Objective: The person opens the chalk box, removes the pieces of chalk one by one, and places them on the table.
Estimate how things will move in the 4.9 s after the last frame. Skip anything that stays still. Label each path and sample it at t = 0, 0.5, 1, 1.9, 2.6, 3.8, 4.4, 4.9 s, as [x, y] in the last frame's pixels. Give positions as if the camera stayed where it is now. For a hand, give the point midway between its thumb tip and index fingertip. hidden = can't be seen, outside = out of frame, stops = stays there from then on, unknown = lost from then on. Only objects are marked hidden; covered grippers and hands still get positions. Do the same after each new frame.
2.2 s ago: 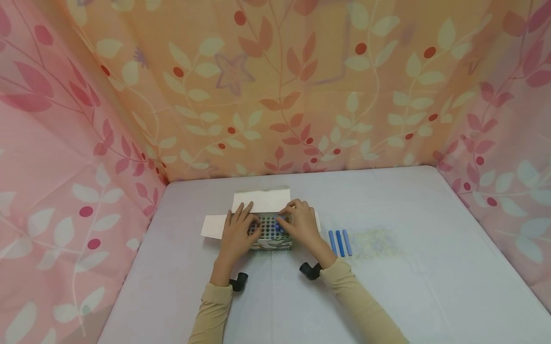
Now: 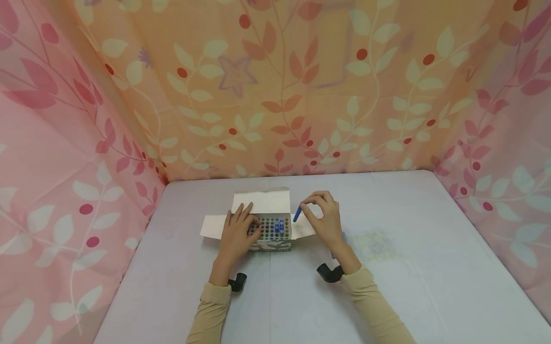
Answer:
bright blue chalk stick: [298, 213] [315, 215] [334, 220] [355, 236] [355, 244] stops
right hand: [301, 206] [320, 206] [339, 209] [355, 226] [353, 232] [351, 234] [351, 228] [332, 215]

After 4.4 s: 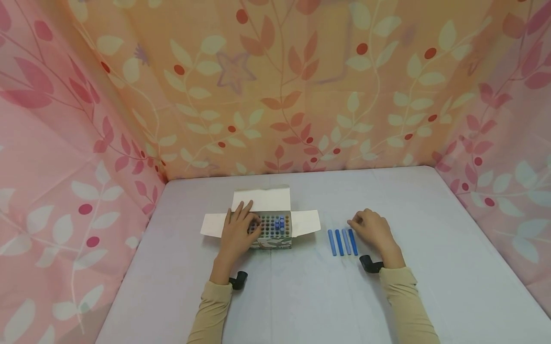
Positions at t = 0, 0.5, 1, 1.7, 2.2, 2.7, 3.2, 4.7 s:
right hand: [352, 225] [333, 213] [306, 216] [279, 222] [276, 222] [276, 221] [276, 215] [311, 206]

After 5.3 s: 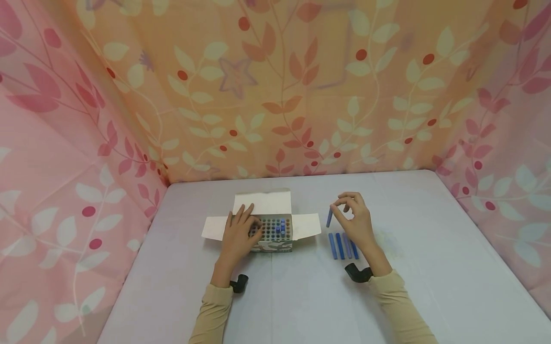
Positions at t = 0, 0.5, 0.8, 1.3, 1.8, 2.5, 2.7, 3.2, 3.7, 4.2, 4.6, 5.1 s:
gray-blue chalk stick: [330, 217] [346, 215] [353, 216] [362, 230] [361, 242] stops
right hand: [333, 208] [351, 206] [358, 206] [363, 219] [361, 232] [358, 234] [358, 234] [357, 224] [344, 216] [316, 215] [297, 219] [281, 229]

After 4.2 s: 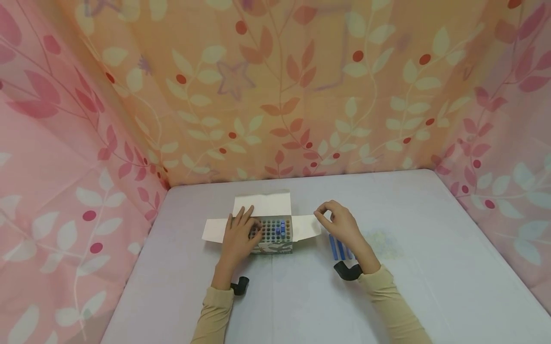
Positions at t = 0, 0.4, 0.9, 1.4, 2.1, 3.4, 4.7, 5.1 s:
purple chalk stick: hidden hidden hidden hidden hidden [293, 222] [345, 219] [354, 225]
right hand: [316, 216] [297, 220] [281, 230] [276, 232] [277, 232] [297, 214] [350, 209] [359, 214]

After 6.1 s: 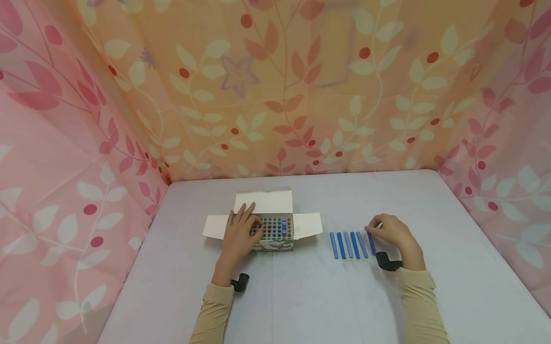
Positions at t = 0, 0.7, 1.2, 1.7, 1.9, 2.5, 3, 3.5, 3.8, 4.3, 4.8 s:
right hand: [369, 231] [366, 233] [363, 222] [351, 211] [341, 211] [315, 215] [292, 228] [284, 236] [284, 235] [284, 234] [288, 222]

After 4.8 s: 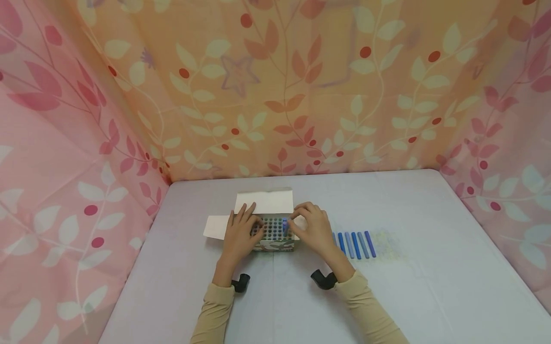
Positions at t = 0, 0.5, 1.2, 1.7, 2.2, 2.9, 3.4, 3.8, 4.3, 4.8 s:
light blue chalk stick: [287, 227] [300, 214] [337, 215] [360, 221] [379, 233] [378, 244] [378, 244] [378, 244] [377, 243] hidden
right hand: [289, 222] [303, 209] [340, 203] [362, 209] [379, 221] [377, 232] [375, 232] [374, 232] [368, 217] [337, 211]

